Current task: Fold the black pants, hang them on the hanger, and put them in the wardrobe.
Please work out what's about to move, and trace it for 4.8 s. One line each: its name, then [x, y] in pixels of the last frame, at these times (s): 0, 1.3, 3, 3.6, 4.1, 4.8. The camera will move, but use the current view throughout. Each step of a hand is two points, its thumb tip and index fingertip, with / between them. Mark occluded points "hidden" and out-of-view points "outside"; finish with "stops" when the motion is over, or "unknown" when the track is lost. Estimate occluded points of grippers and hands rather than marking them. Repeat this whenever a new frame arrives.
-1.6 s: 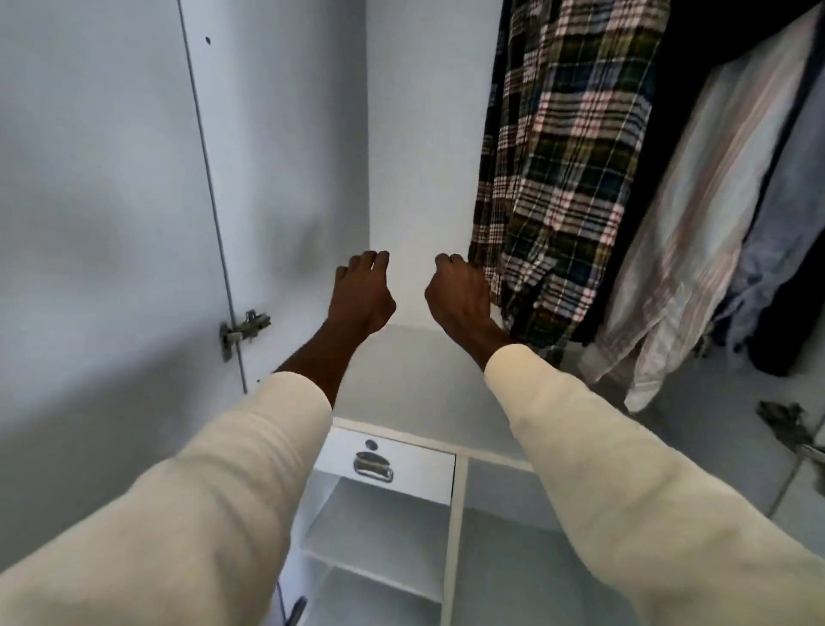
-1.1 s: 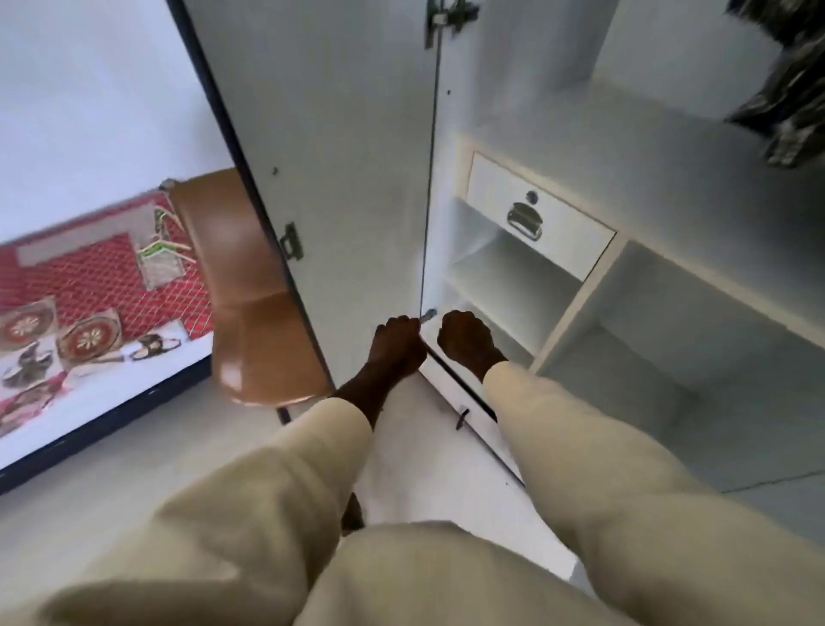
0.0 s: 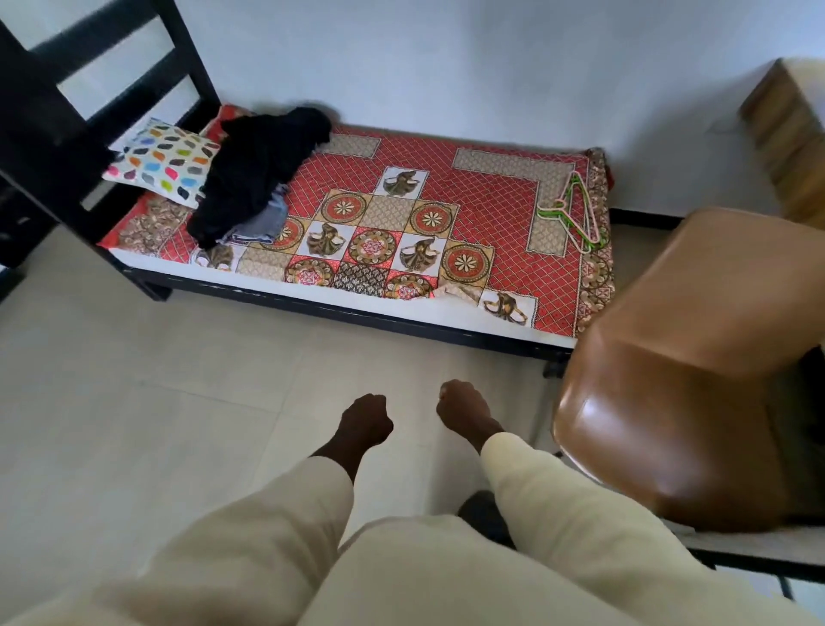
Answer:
black drawstring pants: [255, 165] [234, 115] [274, 140] [311, 84] outside outside
left hand: [378, 417]/[379, 411] [236, 165]/[236, 169] [297, 132]/[295, 139] [296, 34]/[300, 55] outside outside
right hand: [452, 407]/[446, 411] [290, 151]/[295, 149] [312, 130]/[311, 148] [344, 48]/[347, 49] outside outside

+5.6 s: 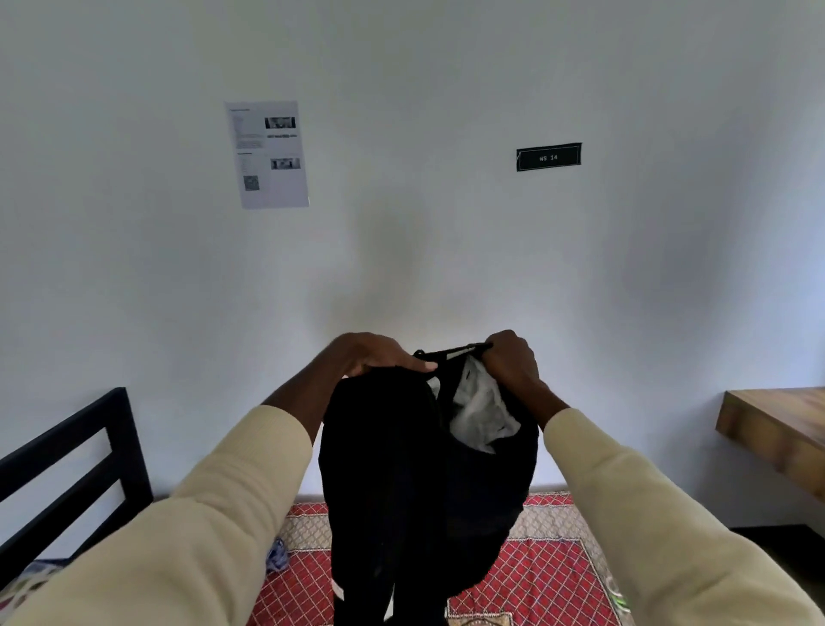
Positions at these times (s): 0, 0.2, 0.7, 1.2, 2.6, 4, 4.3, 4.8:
black drawstring pants: [415, 478] [424, 481] [428, 452] [411, 438] [430, 458] [419, 534] [421, 534] [413, 464]
left hand: [440, 373]/[408, 388] [403, 416]/[404, 415] [383, 355]/[366, 352] [321, 303]/[325, 313] [337, 370]/[324, 348] [429, 364]/[427, 371] [424, 358]/[421, 357] [366, 266]/[375, 254]
right hand: [486, 354]/[488, 364] [480, 347]/[488, 350] [479, 363]/[499, 344] [548, 315]/[538, 316] [512, 368]/[520, 361] [441, 392]/[448, 391] [437, 406]/[408, 378] [452, 351]/[447, 340]

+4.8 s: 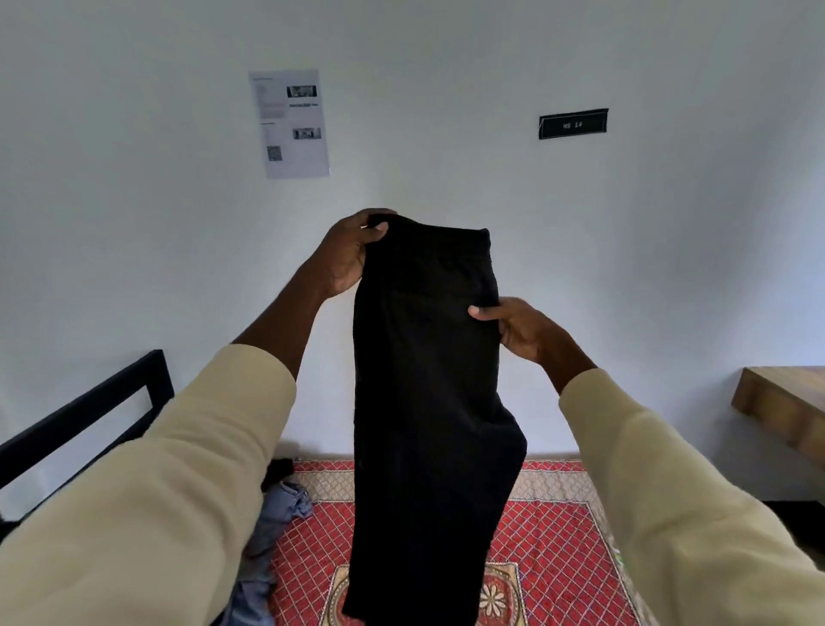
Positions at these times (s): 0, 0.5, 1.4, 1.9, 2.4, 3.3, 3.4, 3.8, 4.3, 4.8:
black drawstring pants: [429, 413] [443, 394] [428, 412] [395, 387] [448, 397] [419, 595] [412, 604] [414, 612] [432, 621] [432, 621]
left hand: [388, 231]/[397, 219] [427, 249]/[401, 242] [390, 257]/[387, 251] [388, 242]/[390, 234] [396, 255]/[391, 253] [289, 556]/[277, 546] [285, 565]/[275, 561] [280, 574]/[269, 568] [355, 596]/[353, 579] [441, 608]/[434, 583]
right hand: [467, 312]/[463, 303] [432, 297]/[431, 286] [518, 414]/[515, 422] [468, 370]/[464, 384] [525, 394]/[515, 374] [427, 532]/[425, 532] [417, 544]/[413, 538] [366, 598]/[376, 578] [378, 599]/[395, 583] outside/[498, 616]

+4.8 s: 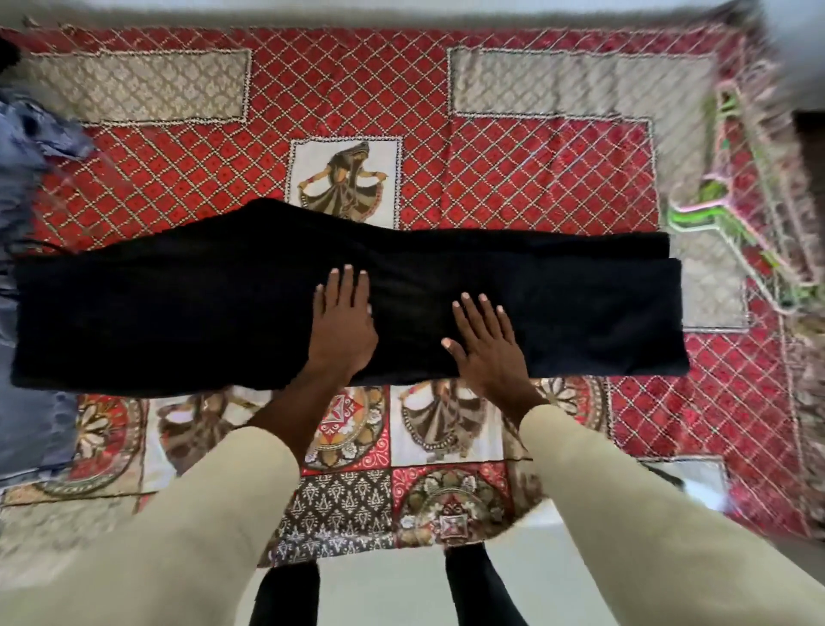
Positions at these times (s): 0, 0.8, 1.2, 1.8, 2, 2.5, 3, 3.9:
black drawstring pants: [361, 307] [370, 300] [376, 301] [376, 301] [376, 301] [376, 301] [376, 301] [400, 298]
left hand: [367, 312]/[357, 274] [495, 240]/[490, 230] [521, 256]/[507, 228] [452, 292]/[424, 264] [341, 285]/[313, 260] [277, 271]/[260, 244] [346, 276]/[322, 250] [580, 291]/[561, 256]
right hand: [451, 341]/[463, 309] [673, 262]/[686, 261] [676, 256]/[704, 231] [476, 293]/[476, 260] [471, 275]/[474, 260] [421, 235]/[446, 217] [478, 296]/[500, 274] [641, 291]/[646, 287]

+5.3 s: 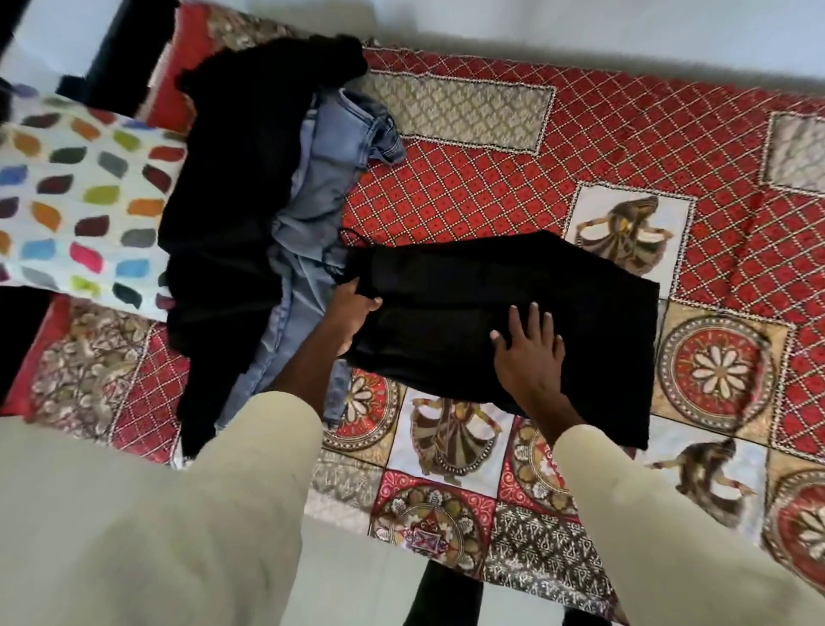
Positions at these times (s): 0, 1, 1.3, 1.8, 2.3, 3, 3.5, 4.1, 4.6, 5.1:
black drawstring pants: [496, 329] [503, 326] [640, 348] [637, 358] stops
pink plastic hanger: outside outside outside outside outside outside outside outside outside [705, 321]
left hand: [381, 306]/[378, 283] [381, 285]/[348, 284] [500, 291]/[470, 288] [649, 365]/[634, 328] [604, 340]/[565, 296] [687, 381]/[685, 335] outside outside outside [793, 334]/[811, 331]
right hand: [497, 331]/[516, 306] [638, 329]/[652, 328] outside [663, 363]/[661, 338] [729, 376]/[767, 349] [767, 404]/[783, 379] outside outside outside outside

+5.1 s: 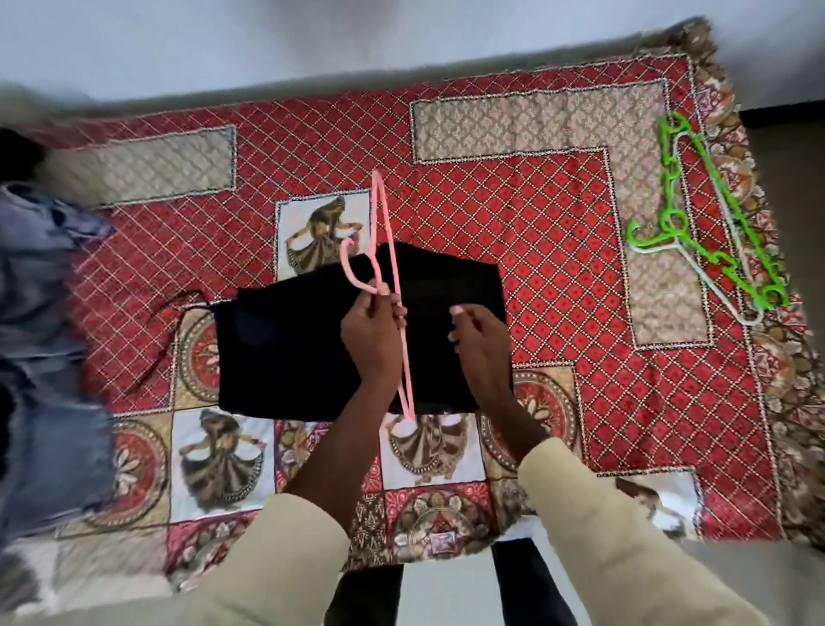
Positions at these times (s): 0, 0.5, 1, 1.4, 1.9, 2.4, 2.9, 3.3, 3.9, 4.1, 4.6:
black drawstring pants: [361, 338] [361, 338] [361, 338] [361, 338] [361, 338] [359, 339] [374, 336] [376, 329] [355, 317] [354, 333] [362, 344]
pink plastic hanger: [387, 290] [436, 337] [457, 331] [493, 305] [482, 322] [447, 320] [394, 322] [347, 324] [317, 304] [354, 315] [399, 322]
left hand: [384, 292]/[391, 286] [452, 385]/[452, 338] [496, 357]/[478, 325] [464, 320]/[478, 327] [468, 341]/[473, 333] [440, 345]/[442, 341] [381, 334]/[390, 337] [323, 339]/[335, 347] [275, 308]/[276, 314] [319, 320]/[321, 321] [383, 334]/[387, 332]
right hand: [456, 311]/[446, 318] [478, 322]/[481, 327] [544, 297]/[527, 311] [551, 328]/[556, 343] [518, 335]/[509, 330] [484, 329]/[484, 322] [487, 316]/[483, 294] [481, 314]/[479, 292] [439, 303]/[437, 276] [441, 308]/[440, 289] [439, 326]/[441, 324]

